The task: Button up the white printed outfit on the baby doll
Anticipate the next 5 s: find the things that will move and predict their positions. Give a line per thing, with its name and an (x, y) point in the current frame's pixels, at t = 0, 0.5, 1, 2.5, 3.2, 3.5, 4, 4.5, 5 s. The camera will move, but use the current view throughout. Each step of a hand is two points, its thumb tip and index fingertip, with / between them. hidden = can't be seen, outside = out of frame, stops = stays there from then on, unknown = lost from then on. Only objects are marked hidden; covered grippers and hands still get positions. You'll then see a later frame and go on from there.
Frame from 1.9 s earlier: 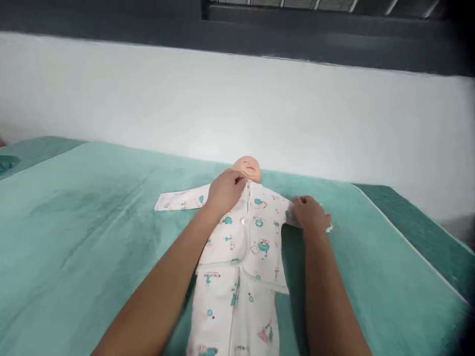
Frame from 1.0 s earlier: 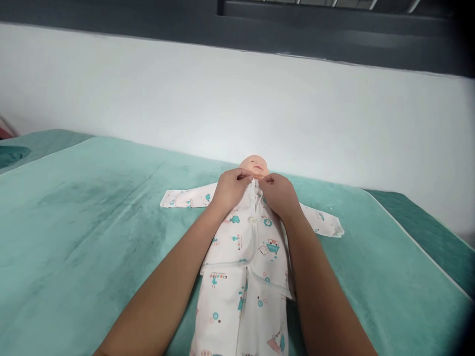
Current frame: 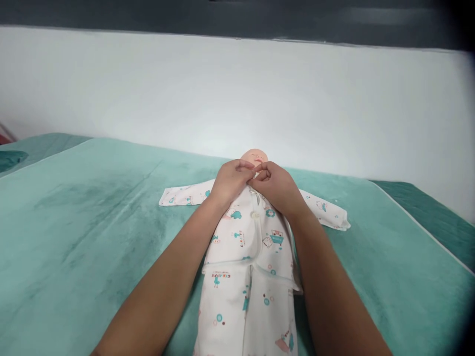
left hand: (256, 174)/(257, 169) (255, 175)/(261, 174) (251, 182)/(259, 177) (253, 191)/(254, 197) (255, 189)/(255, 195) (258, 190)/(257, 197) (255, 192)/(257, 196) (259, 189)/(259, 196) (257, 189)/(258, 200)
right hand: (252, 181)/(254, 173) (272, 175)/(267, 172) (339, 217)/(343, 217) (255, 193)/(268, 204) (264, 189)/(270, 203) (265, 189)/(266, 201) (260, 191)/(267, 201) (268, 190)/(267, 196) (266, 190)/(264, 196)

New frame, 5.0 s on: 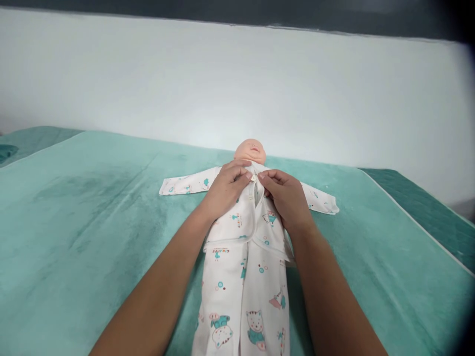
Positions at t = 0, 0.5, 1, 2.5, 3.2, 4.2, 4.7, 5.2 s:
left hand: (252, 174)/(252, 184) (251, 171)/(252, 183) (249, 172)/(252, 184) (245, 178)/(256, 159) (244, 178)/(253, 162) stops
right hand: (259, 174)/(258, 181) (260, 177)/(259, 183) (256, 182)/(256, 178) (259, 178)/(255, 166) (253, 174)/(247, 167) (258, 172)/(250, 168) (260, 171)/(248, 170) (261, 172)/(259, 167)

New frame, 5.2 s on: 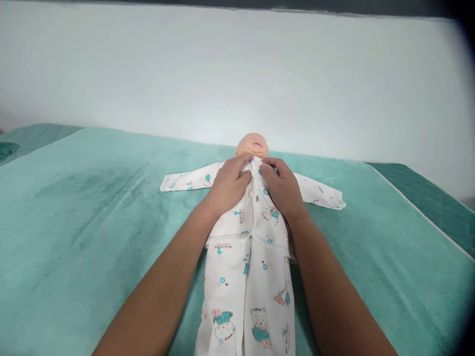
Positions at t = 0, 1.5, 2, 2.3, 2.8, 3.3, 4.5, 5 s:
left hand: (246, 173)/(255, 157) (256, 194)/(253, 199) (259, 197)/(253, 202) (259, 196)/(256, 200) (259, 196)/(256, 195) (260, 197)/(257, 196) (247, 203)/(253, 196) (248, 201)/(254, 195)
right hand: (264, 166)/(261, 161) (267, 197)/(269, 205) (272, 194)/(272, 201) (263, 196)/(267, 206) (261, 198)/(266, 204) (261, 201)/(263, 201) (258, 209)/(265, 205) (258, 207)/(264, 203)

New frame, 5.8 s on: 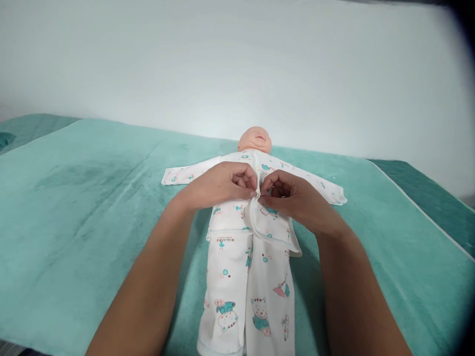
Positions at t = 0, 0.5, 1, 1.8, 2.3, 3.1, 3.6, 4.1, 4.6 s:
left hand: (252, 196)/(254, 193) (250, 196)/(252, 193) (255, 195)/(255, 197) (248, 197)/(251, 202) (249, 195)/(252, 198) (250, 193)/(251, 196) (251, 197)/(250, 200) (247, 197)/(251, 199) (250, 195)/(251, 195)
right hand: (261, 199)/(264, 195) (261, 193)/(265, 192) (261, 194)/(265, 193) (261, 195)/(268, 195) (259, 198)/(261, 194) (259, 189)/(261, 195) (260, 193)/(262, 196) (258, 196)/(261, 196) (260, 199)/(261, 194)

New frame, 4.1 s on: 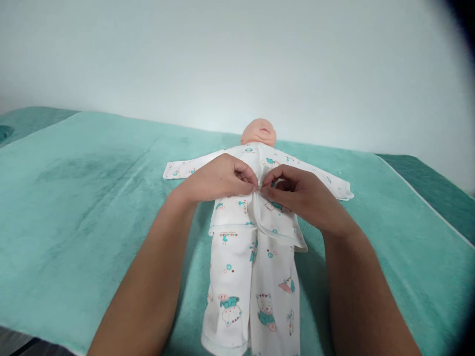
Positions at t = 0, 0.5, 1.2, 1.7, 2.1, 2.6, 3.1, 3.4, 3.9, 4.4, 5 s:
left hand: (252, 191)/(255, 193) (255, 189)/(256, 189) (261, 175)/(260, 177) (260, 161)/(265, 159) (261, 165)/(270, 158) (257, 157)/(264, 154) (254, 151)/(264, 145) (261, 157)/(269, 145) (263, 155)/(268, 144) (260, 152)/(267, 145) (257, 155)/(265, 143)
right hand: (263, 190)/(266, 190) (265, 194)/(266, 188) (265, 182)/(268, 186) (284, 163)/(283, 165) (278, 164)/(276, 165) (282, 164)/(276, 161) (285, 162)/(279, 159) (279, 165)/(274, 155) (269, 166)/(266, 152) (267, 163)/(264, 149) (266, 157)/(257, 145)

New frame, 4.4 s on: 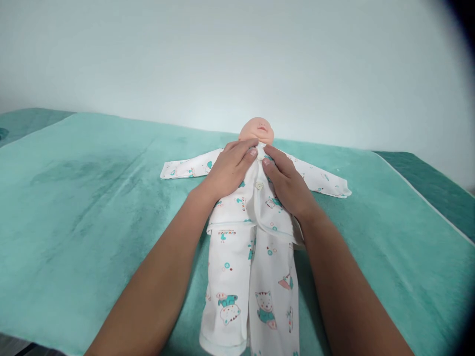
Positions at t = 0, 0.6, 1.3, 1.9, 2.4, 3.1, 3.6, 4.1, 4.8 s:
left hand: (257, 150)/(264, 143) (254, 153)/(262, 140) (256, 154)/(266, 144) (253, 154)/(263, 144) (254, 154)/(266, 147) (221, 163)/(226, 153) (169, 211)/(169, 193) (169, 354)/(168, 305) outside
right hand: (265, 160)/(261, 147) (263, 155)/(254, 143) (265, 157)/(254, 147) (265, 157)/(254, 146) (268, 156)/(263, 146) (297, 171)/(298, 161) (329, 211)/(343, 198) outside/(336, 319) outside

